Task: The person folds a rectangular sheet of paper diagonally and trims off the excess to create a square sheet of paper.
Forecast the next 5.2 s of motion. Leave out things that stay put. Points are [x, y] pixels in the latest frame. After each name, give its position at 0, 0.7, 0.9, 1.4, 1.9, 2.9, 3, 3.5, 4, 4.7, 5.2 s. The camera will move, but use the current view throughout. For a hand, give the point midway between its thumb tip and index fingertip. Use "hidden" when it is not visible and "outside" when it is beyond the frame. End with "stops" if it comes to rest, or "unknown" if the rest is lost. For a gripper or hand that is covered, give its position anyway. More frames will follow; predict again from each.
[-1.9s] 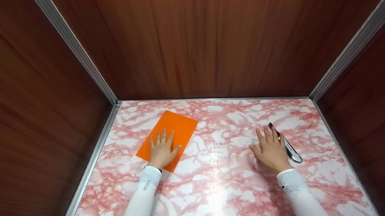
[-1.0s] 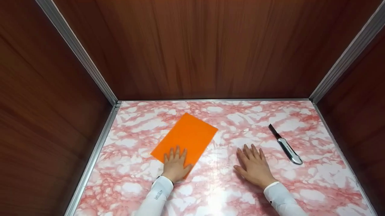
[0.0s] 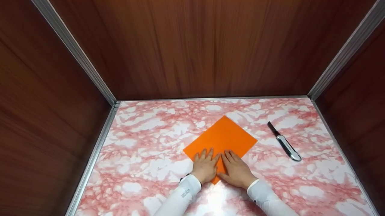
orange sheet of paper: [220, 146] [221, 153] [221, 154] [218, 151] [216, 151] [215, 151] [215, 151] [213, 149] [211, 146] stops
left hand: [222, 158] [218, 158] [215, 159] [218, 160] [218, 163] [215, 161] [214, 160] [213, 164] [209, 157] [206, 152] [203, 152]
right hand: [223, 161] [229, 166] [233, 167] [232, 165] [236, 166] [238, 162] [239, 162] [248, 154] [248, 152] [252, 152] [251, 152]

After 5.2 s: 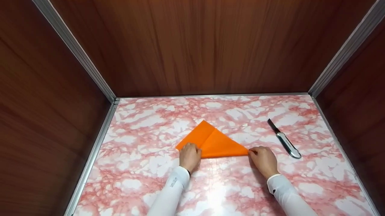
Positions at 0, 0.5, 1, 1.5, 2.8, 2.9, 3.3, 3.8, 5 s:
left hand: [203, 149] [202, 147] [219, 148] stops
right hand: [251, 149] [251, 149] [251, 150] [252, 150] [252, 149] [252, 149] [252, 149] [251, 150] [225, 157]

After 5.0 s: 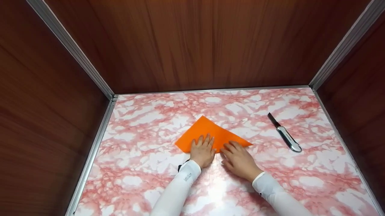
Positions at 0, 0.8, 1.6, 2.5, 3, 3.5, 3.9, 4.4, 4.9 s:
left hand: [218, 141] [218, 141] [224, 152] [222, 158] [222, 159] [222, 159] [223, 159] [223, 158] [218, 160]

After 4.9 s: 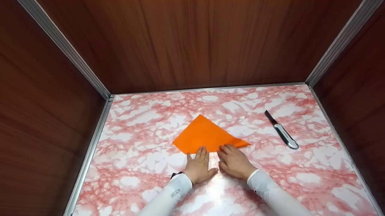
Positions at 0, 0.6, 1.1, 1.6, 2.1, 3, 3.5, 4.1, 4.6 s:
right hand: [222, 154] [217, 155] [215, 156] [215, 155] [221, 155] [229, 153] [231, 153] [232, 153] [236, 153]

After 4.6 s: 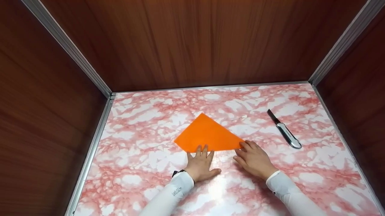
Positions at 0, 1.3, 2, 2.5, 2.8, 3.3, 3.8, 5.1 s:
right hand: [238, 152] [254, 150] [254, 150] [254, 151] [254, 150] [253, 150] [232, 151] [226, 156]

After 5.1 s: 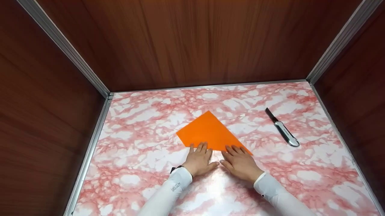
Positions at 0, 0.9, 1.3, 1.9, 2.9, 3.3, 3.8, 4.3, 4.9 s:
orange sheet of paper: [211, 134] [216, 138] [217, 137] [218, 138] [218, 139] [219, 136] [223, 132] [223, 130] [225, 129]
left hand: [218, 154] [216, 148] [216, 147] [216, 147] [215, 147] [213, 144] [203, 130] stops
right hand: [224, 154] [222, 164] [224, 161] [240, 133] [233, 131] [234, 132] [240, 130] [243, 126] [247, 124]

